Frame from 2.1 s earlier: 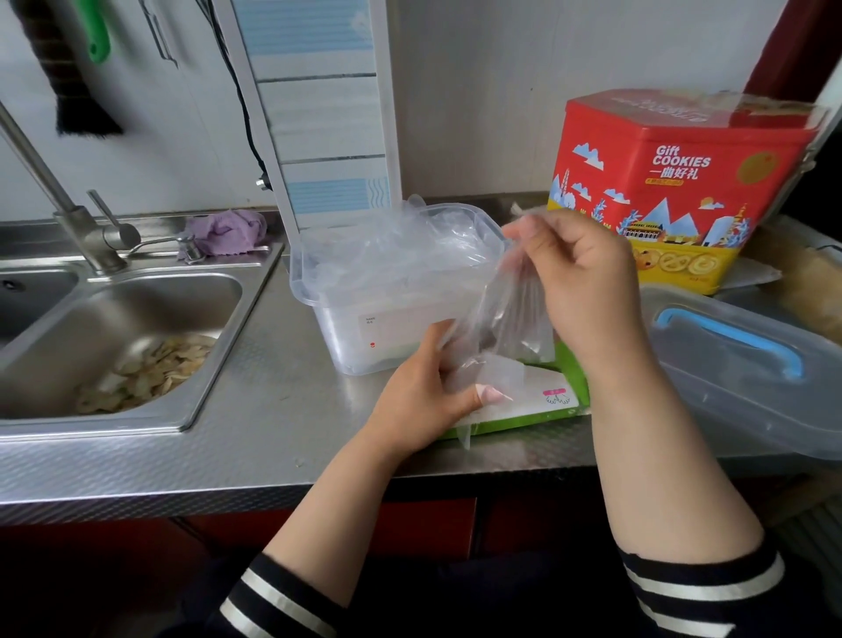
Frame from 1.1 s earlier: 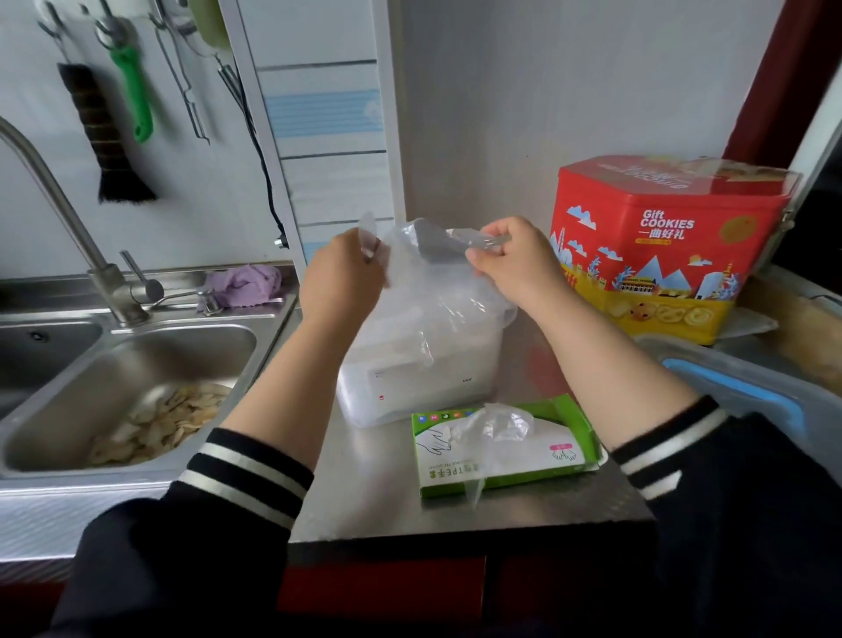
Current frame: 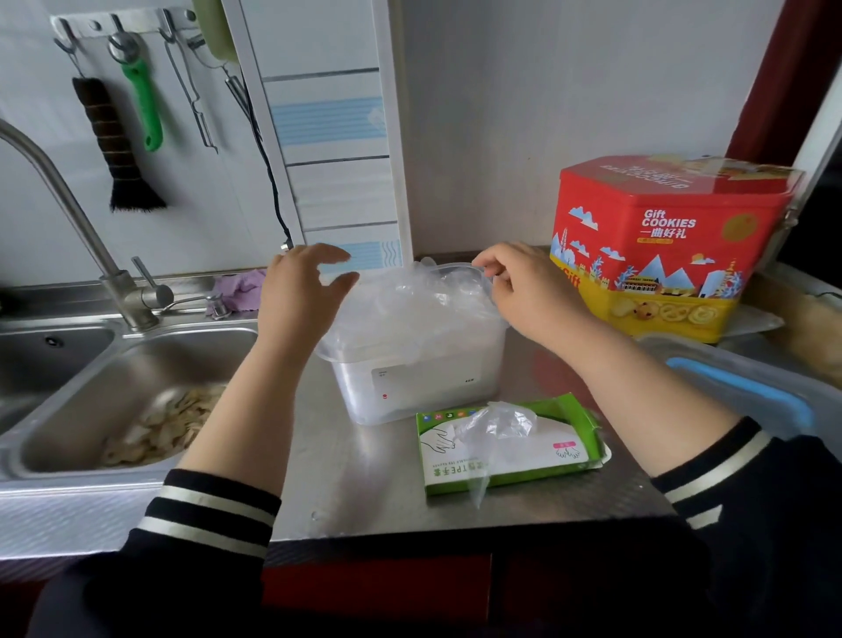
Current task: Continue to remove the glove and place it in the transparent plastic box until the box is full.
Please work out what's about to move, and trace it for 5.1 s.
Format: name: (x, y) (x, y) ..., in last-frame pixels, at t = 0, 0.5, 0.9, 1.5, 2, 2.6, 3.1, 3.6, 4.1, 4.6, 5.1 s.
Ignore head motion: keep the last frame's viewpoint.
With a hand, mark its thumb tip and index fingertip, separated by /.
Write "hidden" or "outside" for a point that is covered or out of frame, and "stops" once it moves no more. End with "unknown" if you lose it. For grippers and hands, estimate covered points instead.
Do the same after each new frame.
green and white glove carton: (508, 447) (508, 447) (507, 452) (513, 461) (516, 464) (508, 468) (508, 468) (508, 468) (508, 468) (508, 468) (516, 464)
clear disposable plastic glove: (495, 431) (495, 431) (497, 422) (492, 431) (538, 408) (512, 419) (486, 356) (418, 310) (412, 320) stops
left hand: (350, 271)/(342, 254) (320, 281)/(332, 264) (484, 417)/(477, 386) (502, 446)/(486, 405) (486, 433)/(487, 425) (487, 373)/(488, 385) (418, 286)/(423, 306) (361, 261)/(357, 278) (359, 266)/(343, 254) (480, 359)/(475, 364) (510, 441)/(493, 393)
right hand: (502, 277)/(477, 263) (427, 315)/(434, 325) (484, 379)/(480, 389) (491, 384)/(481, 397) (592, 319)/(561, 327) (564, 350)/(521, 372) (539, 345)/(523, 347) (454, 258)/(466, 263) (450, 287)/(455, 241) (472, 442)/(468, 406) (502, 378)/(497, 410)

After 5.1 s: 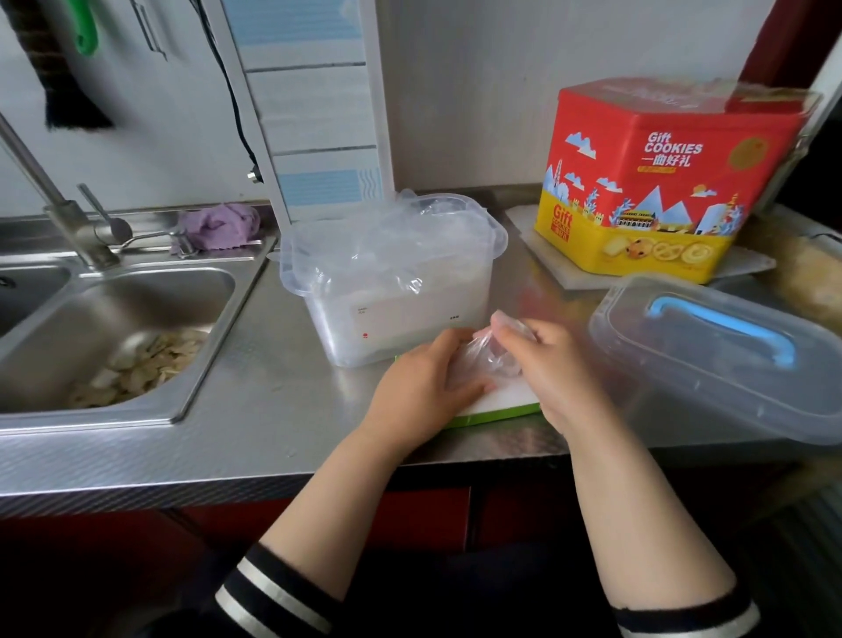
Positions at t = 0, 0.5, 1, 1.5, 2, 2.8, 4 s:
clear disposable plastic glove: (484, 355) (515, 323) (497, 303) (428, 228) (396, 241) (379, 244) (379, 244)
left hand: (491, 377)/(476, 329) (508, 387)/(493, 344) (475, 269)/(484, 277) (352, 192)/(373, 220) (329, 213)/(320, 219) (400, 275)/(415, 258) (501, 387)/(472, 319)
right hand: (486, 312)/(479, 346) (574, 227)/(523, 257) (504, 294)/(498, 301) (499, 191)/(481, 221) (441, 208)/(462, 197) (475, 184)/(479, 196) (535, 265)/(536, 272)

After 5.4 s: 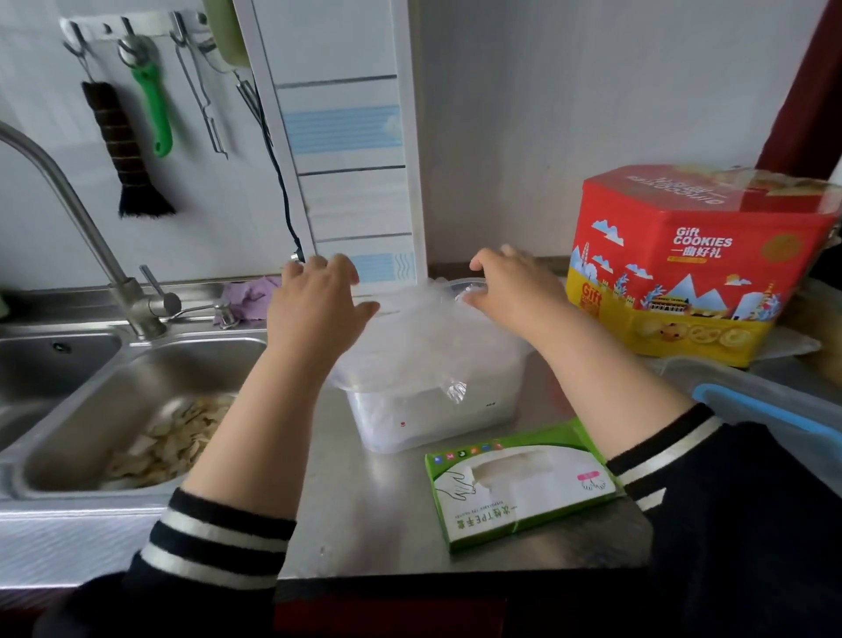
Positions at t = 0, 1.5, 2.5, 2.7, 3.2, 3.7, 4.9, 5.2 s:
clear disposable plastic glove: hidden hidden hidden hidden (507, 464) (519, 402) (435, 322) (422, 333)
left hand: (375, 301)/(350, 277) (462, 352)/(456, 337) (533, 508)/(501, 437) (533, 507)/(501, 435) (534, 508)/(502, 440) (541, 469)/(523, 423) (367, 273)/(367, 281) (361, 308)/(379, 299)
right hand: (464, 292)/(474, 267) (501, 397)/(511, 398) (500, 465)/(499, 472) (505, 464)/(506, 476) (498, 461)/(515, 463) (544, 375)/(552, 379) (477, 273)/(494, 249) (481, 298)/(468, 267)

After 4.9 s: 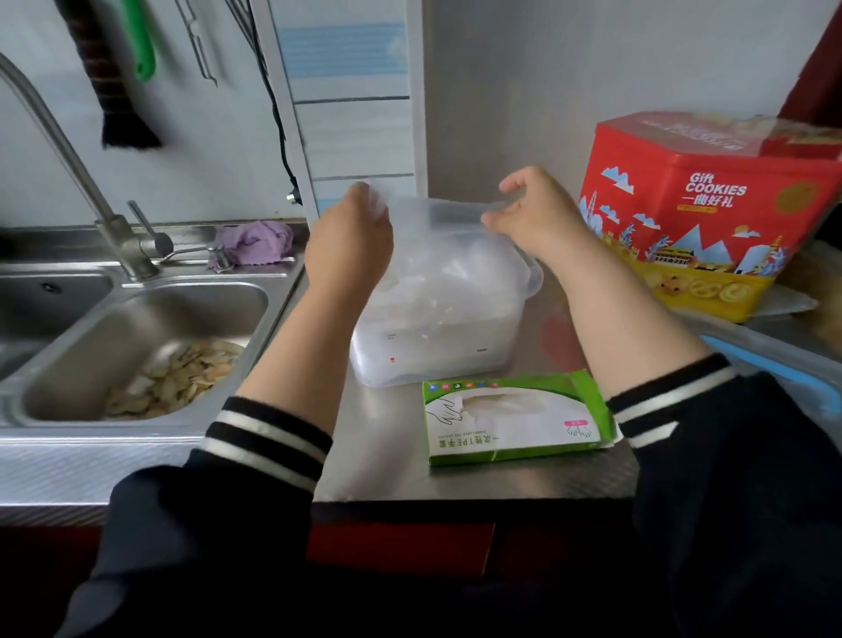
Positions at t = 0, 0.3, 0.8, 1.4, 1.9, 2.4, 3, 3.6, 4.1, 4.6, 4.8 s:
green and white glove carton: (516, 417) (516, 417) (516, 417) (526, 431) (508, 422) (531, 421) (515, 418) stops
clear disposable plastic glove: (437, 257) (422, 272) (425, 271) (425, 271) (425, 271) (425, 271) (425, 271) hidden hidden hidden hidden
clear disposable plastic glove: hidden hidden hidden hidden hidden (528, 358) (512, 321) (464, 267) (425, 252) (439, 275) (439, 275)
left hand: (366, 207)/(367, 217) (359, 248)/(378, 239) (369, 227)/(358, 215) (519, 415)/(503, 366) (517, 438)/(494, 372) (511, 438)/(490, 375) (496, 281)/(527, 309) (433, 249)/(420, 199) (388, 231)/(378, 184) (377, 214)/(383, 200) (454, 252)/(437, 270)
right hand: (481, 212)/(499, 189) (483, 242)/(471, 209) (512, 220)/(489, 191) (494, 396)/(499, 400) (483, 408)/(481, 419) (566, 289)/(554, 283) (535, 286)/(515, 271) (510, 266)/(503, 225) (470, 235)/(482, 188) (474, 254)/(485, 217) (481, 248)/(485, 218)

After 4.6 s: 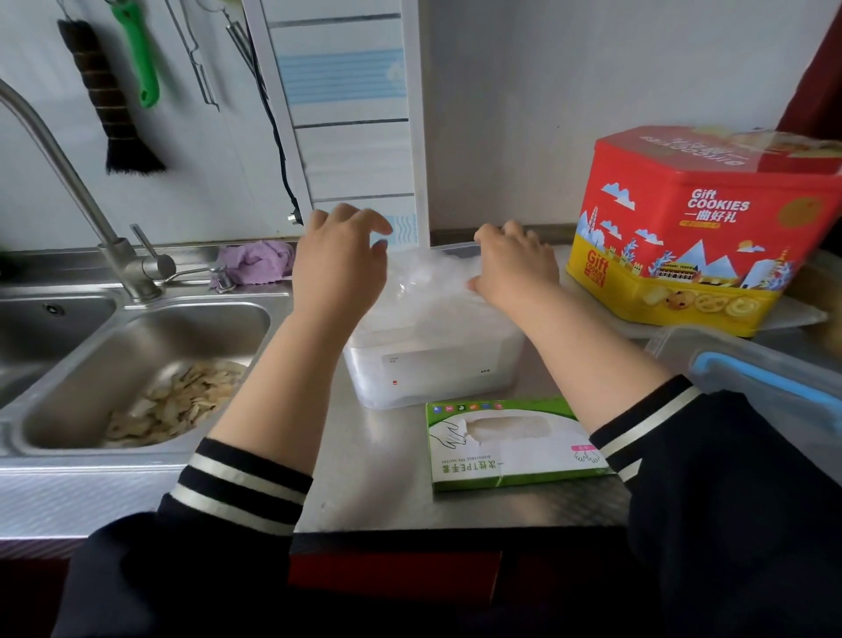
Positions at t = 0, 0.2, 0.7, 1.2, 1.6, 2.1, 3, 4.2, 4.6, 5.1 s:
green and white glove carton: (520, 445) (520, 445) (520, 445) (515, 459) (520, 457) (535, 452) (517, 454) (517, 454) (517, 454) (519, 465)
clear disposable plastic glove: hidden hidden hidden hidden (505, 447) (560, 390) (490, 427) (429, 296) (434, 305) (434, 305)
left hand: (378, 238)/(384, 223) (456, 276)/(439, 293) (427, 292)/(429, 289) (509, 422)/(496, 389) (531, 467)/(496, 388) (506, 424)/(495, 384) (449, 312)/(479, 285) (401, 295)/(381, 258) (372, 257)/(365, 246) (524, 449)/(492, 388)
right hand: (477, 274)/(486, 237) (483, 269)/(486, 238) (494, 369)/(509, 373) (493, 439)/(497, 435) (496, 429)/(508, 439) (583, 310)/(579, 312) (518, 389)/(486, 396) (494, 277)/(488, 256) (532, 263)/(502, 249) (495, 424)/(494, 428)

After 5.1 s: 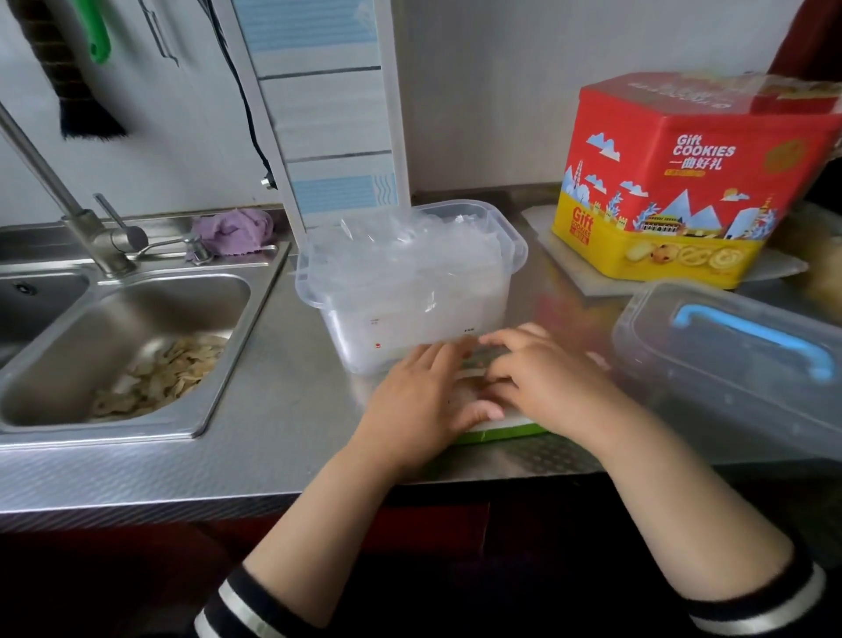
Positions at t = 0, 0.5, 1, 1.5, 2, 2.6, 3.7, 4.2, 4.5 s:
green and white glove carton: (500, 418) (497, 412) (502, 401) stops
clear disposable plastic glove: hidden (476, 396) (499, 304) (465, 311) (413, 223) (405, 253) (391, 247) (403, 253) (406, 264)
left hand: (505, 404)/(474, 347) (500, 417)/(469, 345) (447, 333)/(492, 334) (449, 289)/(472, 284) (366, 186)/(349, 152) (331, 214)/(351, 158) (290, 221)/(299, 223) (390, 275)/(374, 253) (373, 308)/(389, 281)
right hand: (477, 382)/(477, 386) (481, 384)/(480, 392) (547, 254)/(544, 251) (519, 266)/(495, 246) (448, 176)/(471, 146) (482, 221)/(470, 206) (484, 199)/(462, 200) (424, 273)/(422, 245) (441, 287)/(431, 278)

